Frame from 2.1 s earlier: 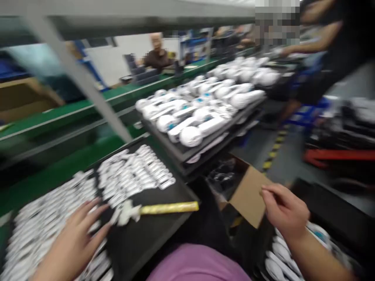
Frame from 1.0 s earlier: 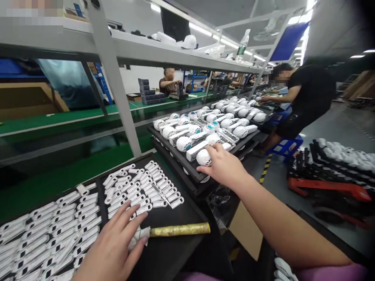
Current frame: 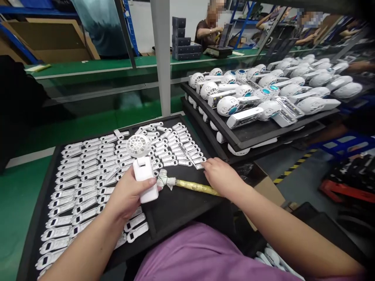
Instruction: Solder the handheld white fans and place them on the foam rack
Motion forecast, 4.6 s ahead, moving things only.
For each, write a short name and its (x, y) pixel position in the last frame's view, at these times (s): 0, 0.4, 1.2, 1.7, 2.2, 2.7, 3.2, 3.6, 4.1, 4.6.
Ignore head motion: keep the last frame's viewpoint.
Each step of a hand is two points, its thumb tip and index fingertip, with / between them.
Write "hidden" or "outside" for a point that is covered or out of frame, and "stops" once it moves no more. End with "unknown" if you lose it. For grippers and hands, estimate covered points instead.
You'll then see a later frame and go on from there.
white handheld fan: (142, 164) (139, 164) (174, 160) (141, 153) (137, 154) (139, 159) (132, 156) (112, 155) (120, 104) (142, 93)
cloth-wrapped hammer with yellow handle: (190, 186) (190, 186) (190, 186) (188, 185) (177, 188) (198, 192) (183, 196) (190, 190) (185, 188) (189, 190)
small white plastic faceplate: (200, 165) (200, 175) (178, 175) (144, 172) (142, 176) (144, 179) (141, 172) (122, 166) hidden hidden
left hand: (158, 178)/(148, 160) (154, 177)/(146, 159) (178, 180)/(170, 161) (155, 185)/(145, 162) (155, 187)/(146, 165) (156, 189)/(147, 165) (123, 171)/(141, 163) (135, 176)/(128, 155) (122, 97)/(107, 85) (255, 122)/(254, 112)
right hand: (209, 171)/(205, 171) (209, 175)/(204, 173) (175, 179)/(178, 175) (194, 189)/(192, 187) (190, 200)/(185, 199) (189, 198)/(183, 195) (191, 206)/(188, 204) (195, 192)/(195, 188) (194, 182)/(194, 177) (203, 163)/(199, 163)

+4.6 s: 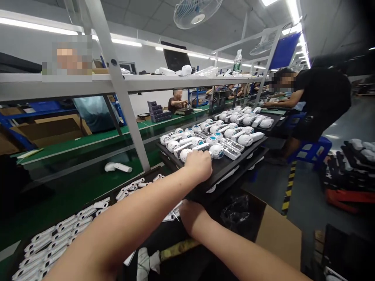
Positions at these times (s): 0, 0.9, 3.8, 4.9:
white handheld fan: (211, 153) (90, 214) (121, 222) (120, 220)
cloth-wrapped hammer with yellow handle: (173, 251) (173, 251) (149, 251) (154, 260)
small white plastic faceplate: hidden (184, 218) (118, 238) (116, 240)
left hand: (209, 164)/(206, 156) (93, 247)/(94, 220) (119, 268)/(121, 232) (101, 240)/(118, 232)
right hand: (186, 211)/(183, 212) (185, 220)/(182, 214) (154, 255)/(158, 261) (162, 266)/(169, 275)

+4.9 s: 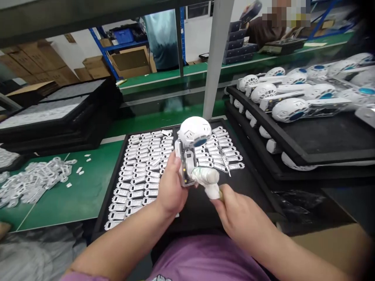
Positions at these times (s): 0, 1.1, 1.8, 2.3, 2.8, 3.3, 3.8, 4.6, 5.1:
white handheld fan: (192, 148) (229, 76) (229, 76) (229, 76) hidden hidden hidden hidden hidden
white handheld fan: (305, 108) (305, 108) (305, 108) (305, 103) (322, 91) (232, 142) (214, 157) (223, 158) (194, 152)
cloth-wrapped hammer with yellow handle: (218, 193) (236, 198) stops
small white plastic faceplate: hidden (154, 159) (298, 177) (346, 198) (320, 195) (329, 210) (290, 198) (230, 178) (196, 169)
left hand: (179, 155)/(190, 157) (157, 161)/(154, 159) (292, 182)/(299, 151) (299, 117)/(291, 98) (353, 106)/(324, 65) (256, 128)/(234, 111) (226, 168)/(220, 155) (227, 176)/(219, 153) (204, 184)/(197, 156)
right hand: (225, 201)/(228, 210) (311, 174)/(304, 179) (297, 182)/(291, 168) (362, 203)/(330, 182) (342, 194)/(311, 176) (345, 210)/(331, 192) (295, 195)/(293, 184) (230, 181)/(230, 171) (218, 203)/(217, 183)

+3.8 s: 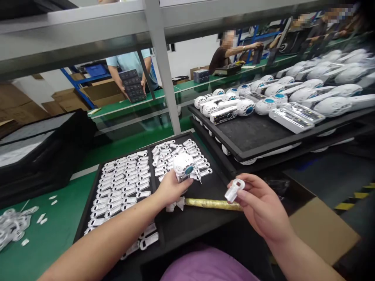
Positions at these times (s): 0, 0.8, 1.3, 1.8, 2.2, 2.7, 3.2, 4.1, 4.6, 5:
white handheld fan: (183, 168) (188, 168) (161, 168) (148, 166) (155, 171) (159, 166) (157, 170) (155, 169) (159, 169) (160, 174)
cloth-wrapped hammer with yellow handle: (202, 204) (202, 204) (202, 204) (209, 203) (218, 201) (204, 197) (205, 190) (186, 214) (199, 204) (210, 193)
small white plastic faceplate: (234, 190) (191, 185) (163, 184) (152, 181) (158, 186) (161, 185) (158, 185) (157, 182) (160, 185) (160, 187)
left hand: (192, 176)/(188, 166) (189, 184)/(183, 165) (170, 197)/(164, 171) (160, 193)/(152, 170) (167, 197)/(156, 168) (167, 197)/(156, 168) (162, 190)/(158, 169) (147, 175)/(156, 171) (168, 198)/(162, 176) (166, 196)/(164, 177)
right hand: (235, 187)/(236, 178) (189, 188)/(192, 179) (193, 211)/(189, 192) unknown

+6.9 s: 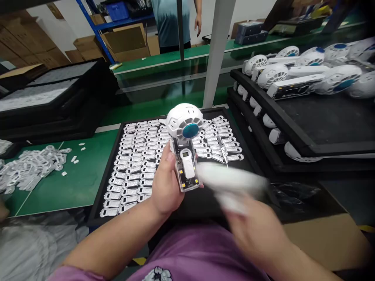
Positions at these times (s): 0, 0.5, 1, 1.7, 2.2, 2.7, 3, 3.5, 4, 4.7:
white handheld fan: (186, 144) (175, 148) (177, 152) (179, 155) (183, 160) (177, 149) (162, 103) (220, 150) (203, 150) (201, 140)
cloth-wrapped hammer with yellow handle: (234, 201) (236, 185) (231, 185) (229, 186) (229, 186) (222, 184) (213, 185) (247, 163) (283, 190) (231, 179)
small white plastic faceplate: (187, 163) (178, 161) (179, 167) (180, 169) (185, 175) (178, 160) (163, 114) (216, 159) (205, 168) (205, 161)
left hand: (173, 150)/(182, 147) (187, 173)/(180, 153) (186, 168)/(185, 156) (186, 175)/(192, 161) (200, 188)/(204, 172) (182, 145)/(185, 149) (165, 110)/(168, 110) (230, 168)/(221, 157) (220, 188)/(211, 161) (216, 176)/(206, 147)
right hand: (228, 207)/(227, 212) (232, 192)/(240, 205) (227, 191)/(235, 203) (226, 191)/(233, 203) (225, 191)/(232, 202) (225, 192)/(229, 195) (210, 194)/(218, 187) (253, 173)/(246, 161) (264, 193)/(254, 184) (248, 191)/(243, 195)

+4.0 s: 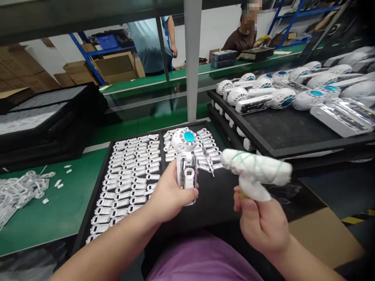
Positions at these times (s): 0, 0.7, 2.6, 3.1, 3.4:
white handheld fan: (186, 162) (184, 153) hidden hidden (160, 111)
white handheld fan: (321, 112) (321, 112) (322, 105) (310, 107) hidden
cloth-wrapped hammer with yellow handle: (255, 191) (214, 186) (220, 195) stops
left hand: (203, 196)/(194, 171) (200, 184)/(190, 159) unknown
right hand: (241, 195)/(233, 189) (227, 195)/(225, 200) (350, 117)/(351, 112) (329, 110)/(343, 114) unknown

